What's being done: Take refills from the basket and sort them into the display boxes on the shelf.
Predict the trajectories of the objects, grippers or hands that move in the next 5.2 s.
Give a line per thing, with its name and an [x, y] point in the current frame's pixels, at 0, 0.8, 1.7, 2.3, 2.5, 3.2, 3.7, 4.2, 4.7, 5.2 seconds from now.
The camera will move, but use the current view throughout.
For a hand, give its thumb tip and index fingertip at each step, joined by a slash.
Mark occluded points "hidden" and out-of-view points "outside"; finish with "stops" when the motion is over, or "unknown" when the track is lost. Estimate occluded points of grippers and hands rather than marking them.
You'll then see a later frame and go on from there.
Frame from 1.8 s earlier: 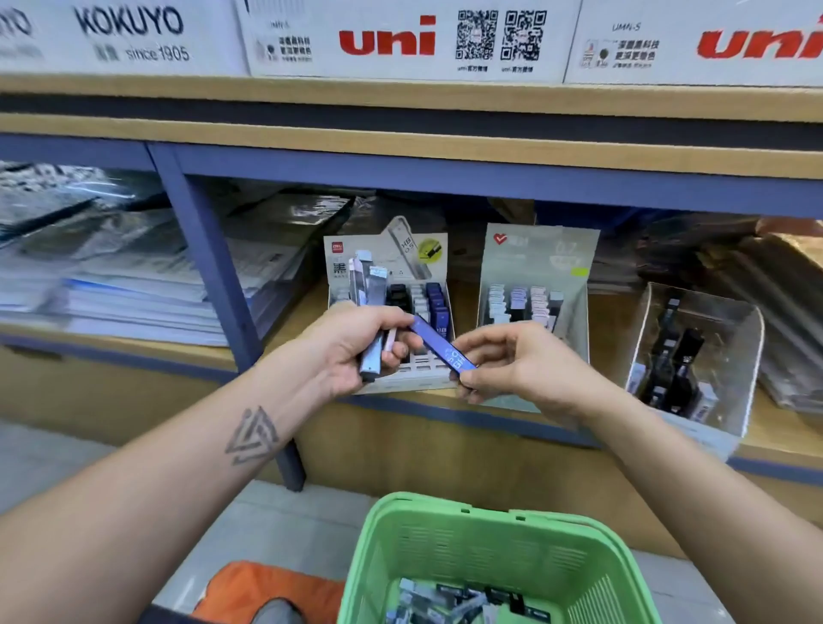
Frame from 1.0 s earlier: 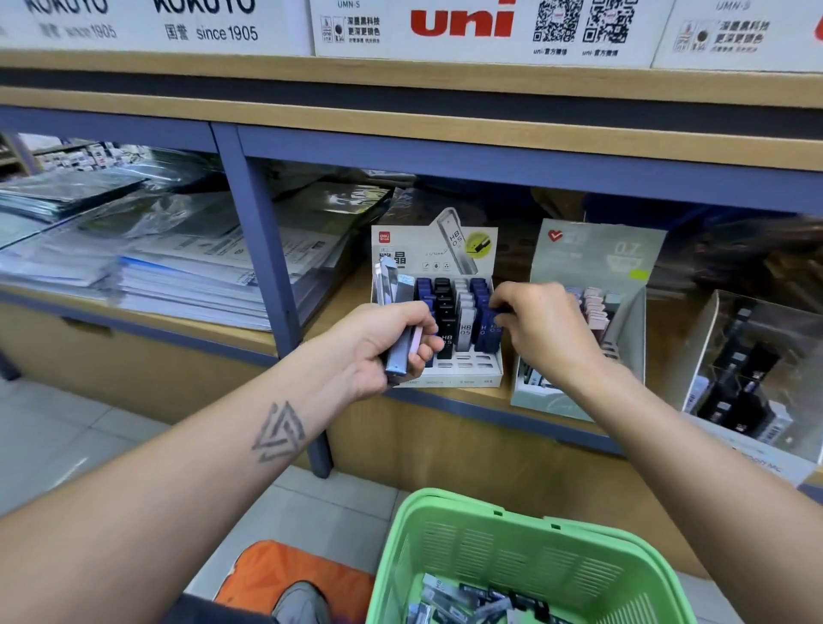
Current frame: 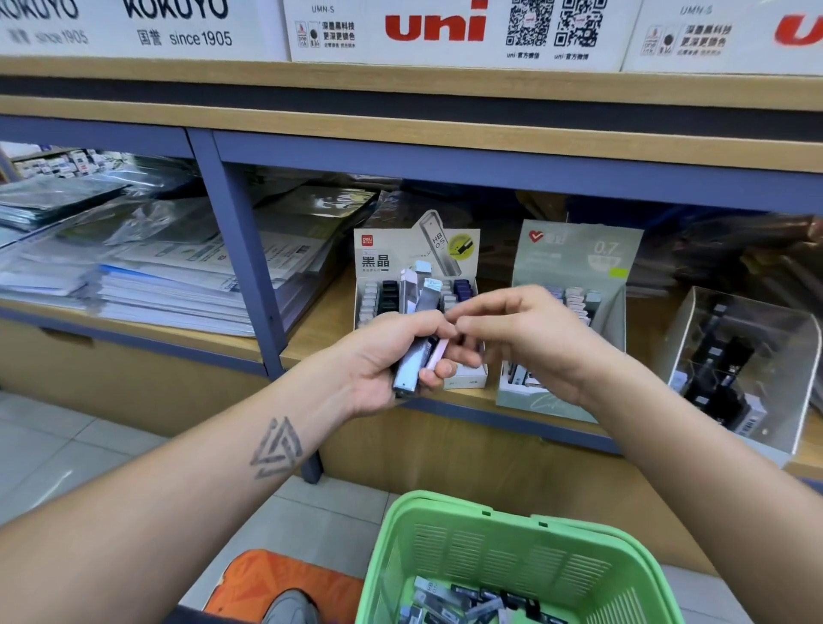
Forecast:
bunch of lead refill cases: [417, 322] [541, 358] [672, 386] [659, 390] [669, 396] [681, 398] [656, 397] [663, 383] [665, 363] [662, 362]
small pink refill case: [437, 354] [604, 376] [772, 400] [797, 430] [787, 428] hidden hidden hidden [783, 424] [783, 424]
small black refill case: hidden [552, 395] hidden hidden hidden [709, 423] [718, 407] [724, 405] [801, 318] [781, 330]
long blue-capped refill case: [418, 337] [567, 371] [721, 404] [699, 408] [708, 414] [730, 421] [706, 418] [708, 404] [717, 385] [722, 375]
left hand: [454, 340]/[467, 347] [596, 365]/[606, 384] [730, 404]/[728, 412] [713, 415]/[695, 408] [723, 422]/[705, 414] [712, 425]/[735, 424] [697, 423]/[698, 412] [701, 425]/[693, 404] [707, 378]/[701, 386] [700, 352]/[704, 370]
right hand: [461, 325]/[448, 318] [621, 369]/[617, 354] [803, 389]/[800, 371] [810, 412]/[783, 404] [800, 416]/[776, 410] [730, 399]/[715, 394] [751, 405]/[744, 385] [753, 392]/[751, 380] outside [815, 309]/[821, 296]

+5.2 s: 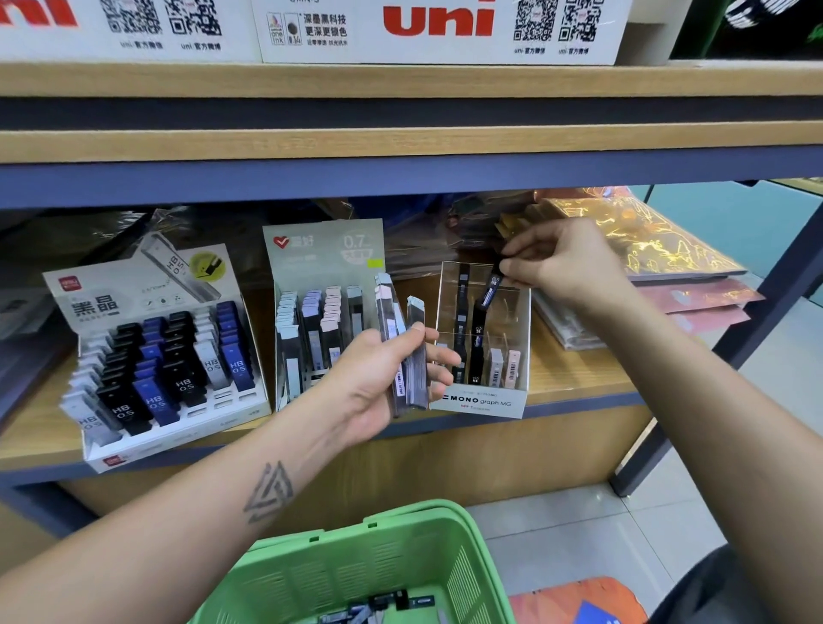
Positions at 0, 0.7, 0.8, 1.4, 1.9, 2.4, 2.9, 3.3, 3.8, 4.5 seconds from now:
bunch of lead refill cases: [401, 345] [407, 337] [406, 338] [399, 342] [362, 352] [260, 322] [257, 289] [254, 296] [282, 322] hidden
long blue-capped refill case: [415, 354] [422, 343] [421, 343] [423, 353] [381, 363] [338, 334] [337, 315] [343, 314] [339, 323] [339, 323]
long blue-capped refill case: hidden [400, 322] [399, 323] [407, 327] [379, 331] [271, 318] [269, 281] [268, 285] [298, 310] [381, 306]
long pink-capped refill case: [391, 350] [398, 346] [398, 346] [392, 354] [355, 368] [251, 331] [250, 293] [248, 306] [275, 332] [269, 317]
left hand: [424, 329]/[440, 342] [429, 322]/[440, 337] [429, 322]/[441, 339] [431, 328]/[446, 347] [396, 346]/[406, 360] [278, 336]/[291, 356] [282, 308]/[291, 314] [287, 308]/[297, 314] [323, 328]/[338, 334] [298, 319]/[307, 324]
right hand: [506, 267]/[507, 255] [492, 266]/[485, 258] [493, 269]/[483, 260] [433, 301]/[431, 300] [401, 312]/[394, 297] [368, 289]/[369, 270] [357, 282]/[358, 268] [364, 280]/[364, 271] [366, 291]/[347, 281] [383, 273]/[380, 266]

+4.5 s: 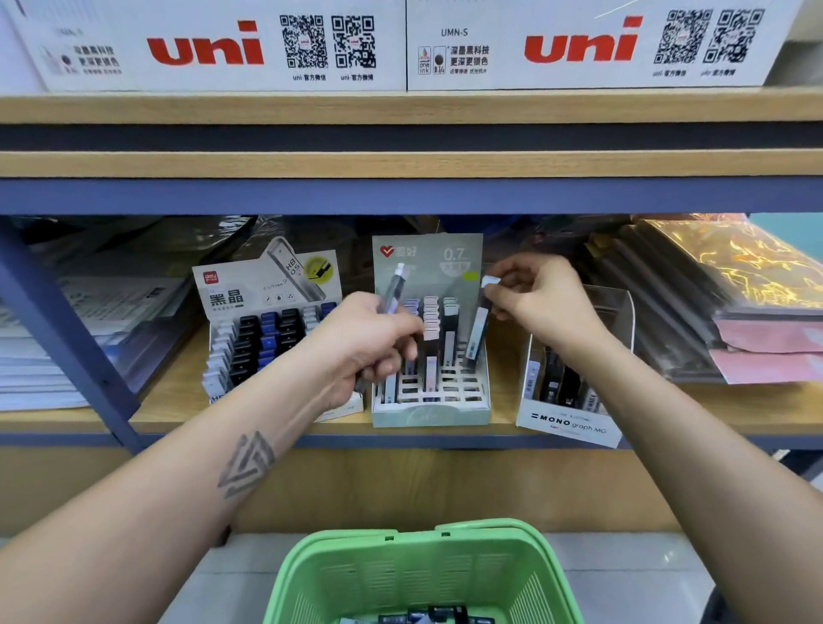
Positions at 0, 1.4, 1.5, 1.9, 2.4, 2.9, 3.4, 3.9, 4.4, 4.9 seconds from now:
long blue-capped refill case: [480, 319] hidden hidden hidden [453, 341] stops
long pink-capped refill case: [382, 322] [419, 359] [428, 353] [432, 351] [462, 353] [445, 349] [432, 364] stops
left hand: [409, 325]/[414, 331] [458, 371]/[468, 376] [458, 365]/[460, 370] [430, 370]/[439, 377] [382, 324]/[381, 325] [398, 319]/[400, 319] [394, 318]/[395, 318] [394, 317]/[396, 313] [368, 407]/[376, 404] outside
right hand: [487, 288]/[485, 281] [450, 314]/[442, 299] [458, 310]/[455, 295] [464, 318]/[460, 299] [469, 310]/[474, 303] [447, 315]/[452, 308] [428, 336]/[433, 331] [452, 330]/[433, 322] [420, 473]/[412, 484] outside

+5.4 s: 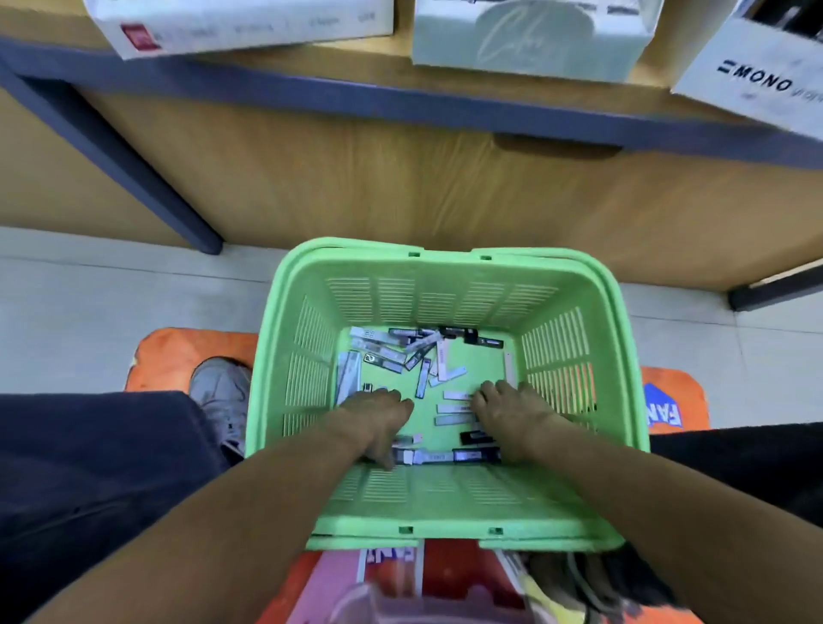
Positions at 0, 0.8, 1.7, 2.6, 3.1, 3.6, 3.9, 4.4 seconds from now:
bunch of lead refill cases: hidden hidden [414, 409] [408, 402] [403, 396] [400, 390] [386, 367] [350, 225]
blue HB refill case: hidden [447, 409] [430, 385] [433, 345] [432, 338] [451, 337] [444, 333] [454, 248]
small pink refill case: hidden hidden hidden hidden [433, 378] [427, 391] [420, 370] [413, 233]
black HB refill case: hidden hidden hidden [438, 415] [433, 416] [416, 410] [410, 389] [386, 259]
left hand: [392, 458]/[399, 414] [386, 426]/[402, 385] [430, 381]/[407, 379] [446, 364]/[408, 367] [447, 404]/[429, 372] [440, 394]/[437, 367] [443, 375]/[412, 327] [410, 228]/[415, 202]
right hand: [504, 441]/[484, 394] [456, 430]/[472, 372] [425, 406]/[440, 391] [441, 375]/[444, 367] [445, 365]/[433, 364] [463, 352]/[455, 361] [464, 341]/[458, 350] [497, 228]/[483, 213]

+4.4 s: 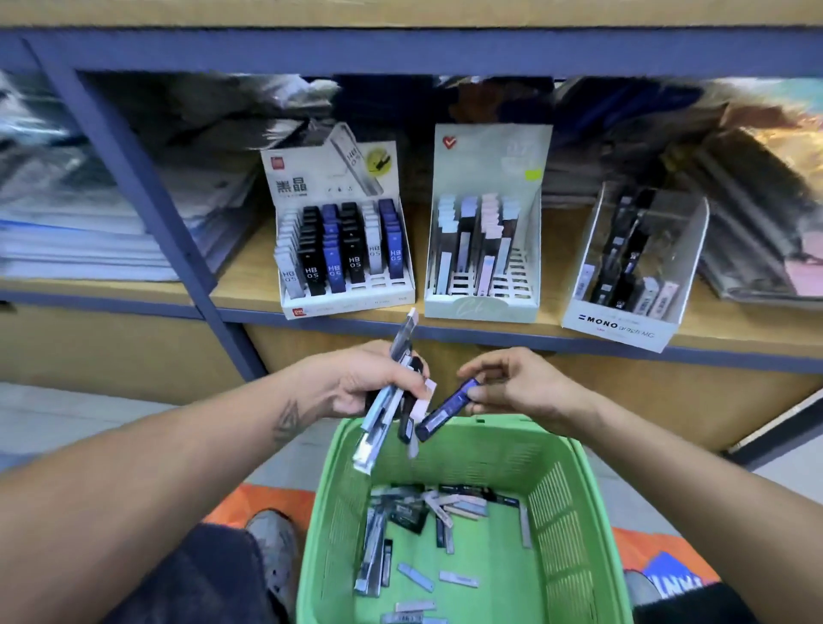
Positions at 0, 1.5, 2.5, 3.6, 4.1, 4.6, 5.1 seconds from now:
bunch of lead refill cases: [390, 396] [301, 259] [405, 255] [574, 294] [566, 298] [556, 296] [558, 295]
blue HB refill case: [447, 409] [390, 253] hidden [404, 258] stops
small grey refill case: [414, 444] [322, 288] [494, 262] [721, 214] [698, 237] [672, 235] [664, 244]
small pink refill case: [422, 400] [339, 248] [441, 237] [610, 291] [603, 294] [592, 293] [596, 290]
black HB refill case: [408, 414] [329, 266] [427, 262] [592, 295] [585, 299] [575, 297] [576, 293]
left hand: [420, 398]/[423, 384] [344, 248]/[333, 234] [444, 235]/[445, 220] [617, 292]/[619, 273] [608, 295]/[610, 278] [597, 294]/[599, 278] [598, 292]/[599, 273]
right hand: [470, 397]/[462, 389] [410, 233]/[395, 227] [500, 302]/[472, 245] [682, 239]/[688, 254] [700, 232]/[697, 218] [674, 228]/[675, 214] [684, 244]/[668, 246]

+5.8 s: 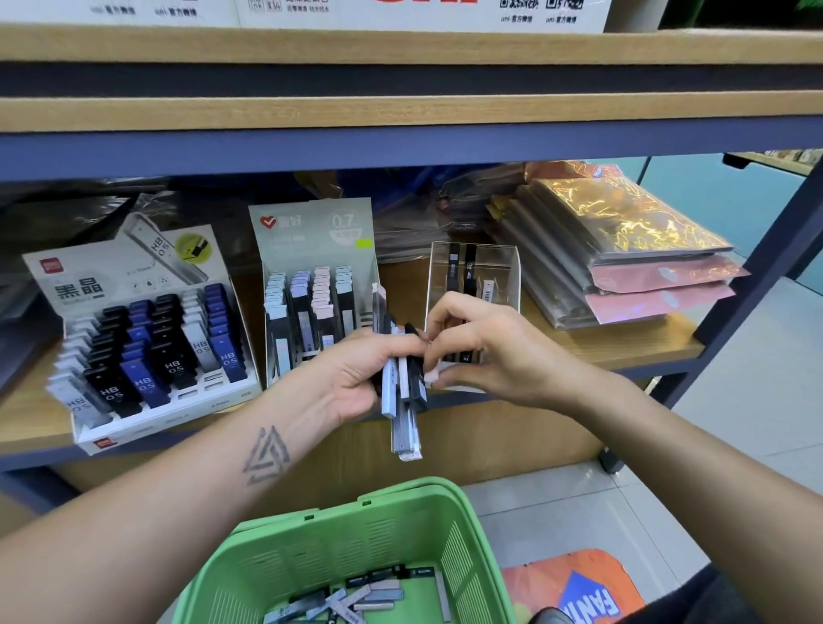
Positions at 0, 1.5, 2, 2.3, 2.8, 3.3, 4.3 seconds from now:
bunch of lead refill cases: [399, 374] [402, 386] [402, 386] [395, 389] [367, 383] [251, 387] [44, 448]
small pink refill case: [431, 368] [503, 349] hidden hidden hidden hidden hidden
black HB refill case: [415, 368] [421, 383] [421, 384] [417, 388] [403, 356] [323, 327] [158, 367]
left hand: [434, 361]/[436, 354] [442, 370]/[444, 359] [445, 371]/[447, 363] [439, 363]/[444, 365] [405, 351]/[413, 348] [297, 358]/[292, 351] [92, 406]/[81, 408]
right hand: [435, 378]/[429, 364] [523, 335]/[520, 341] [465, 345]/[452, 328] [448, 362]/[432, 342] [420, 358]/[407, 347] [334, 358]/[306, 273] [162, 344]/[155, 334]

